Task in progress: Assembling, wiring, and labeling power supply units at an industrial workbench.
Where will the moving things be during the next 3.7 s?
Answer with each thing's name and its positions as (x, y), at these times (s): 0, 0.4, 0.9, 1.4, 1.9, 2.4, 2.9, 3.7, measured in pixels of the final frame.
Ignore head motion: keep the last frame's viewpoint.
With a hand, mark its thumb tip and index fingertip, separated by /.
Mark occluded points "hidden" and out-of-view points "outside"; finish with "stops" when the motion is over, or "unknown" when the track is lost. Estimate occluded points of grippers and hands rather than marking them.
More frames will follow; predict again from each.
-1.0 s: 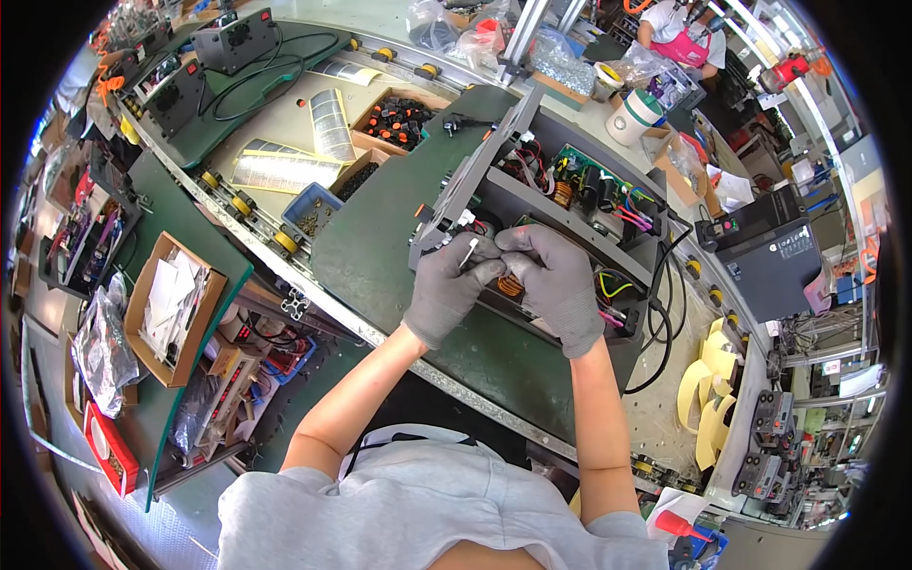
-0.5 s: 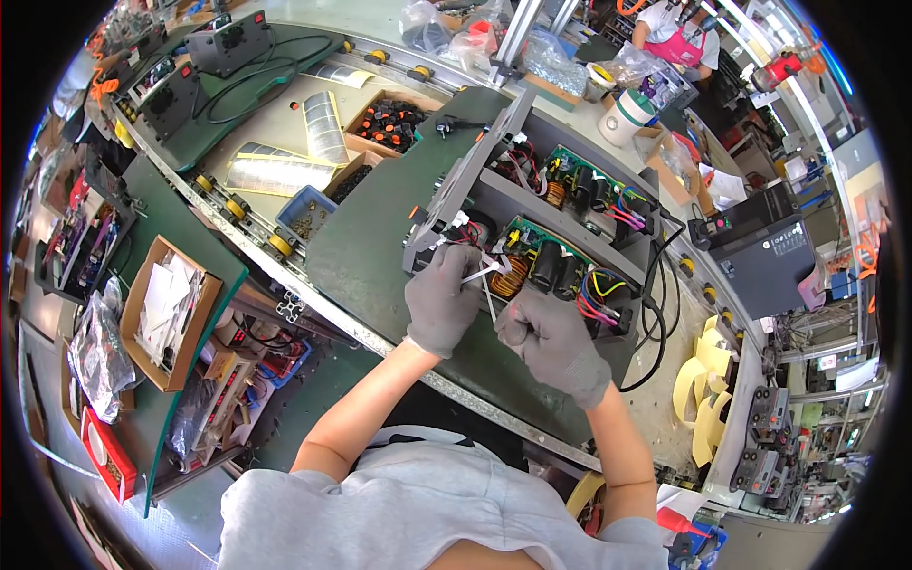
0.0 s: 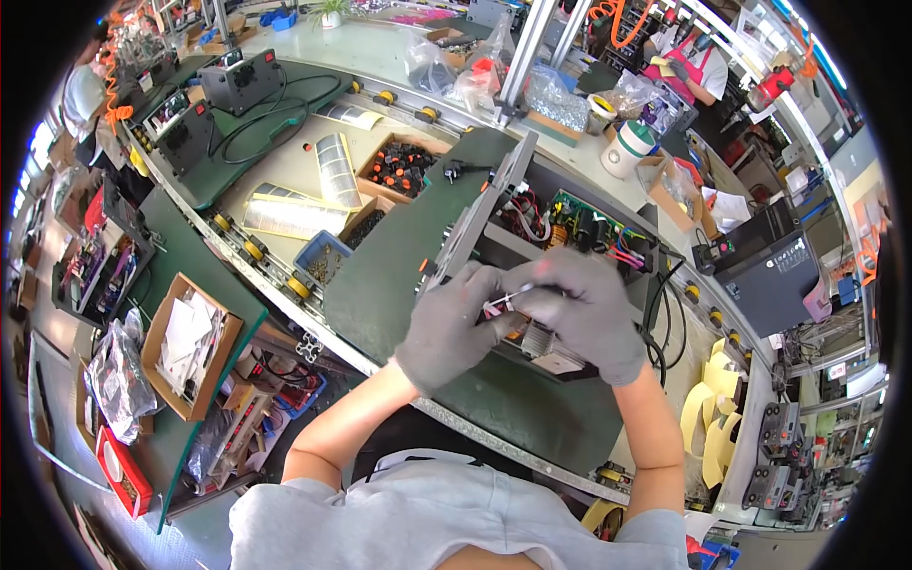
open gray power supply unit: (573, 228) (565, 231) (555, 211) (554, 215) (554, 216) (557, 219) (549, 218) (563, 227)
white zip tie: (509, 296) (581, 175) (567, 169) (564, 173) (562, 175) (566, 175) (549, 175) (572, 188)
left hand: (512, 316)/(504, 288) (500, 193)/(492, 169) (519, 153)/(509, 148) (525, 166)/(510, 139) (516, 151)/(514, 123) (517, 169)/(503, 154) (503, 199)/(510, 198) (545, 208)/(545, 211)
right hand: (523, 305)/(515, 280) (629, 166)/(625, 165) (594, 160)/(597, 157) (588, 170)/(588, 168) (580, 170)/(581, 165) (587, 173)/(593, 169) (567, 174)/(568, 175) (595, 180)/(595, 180)

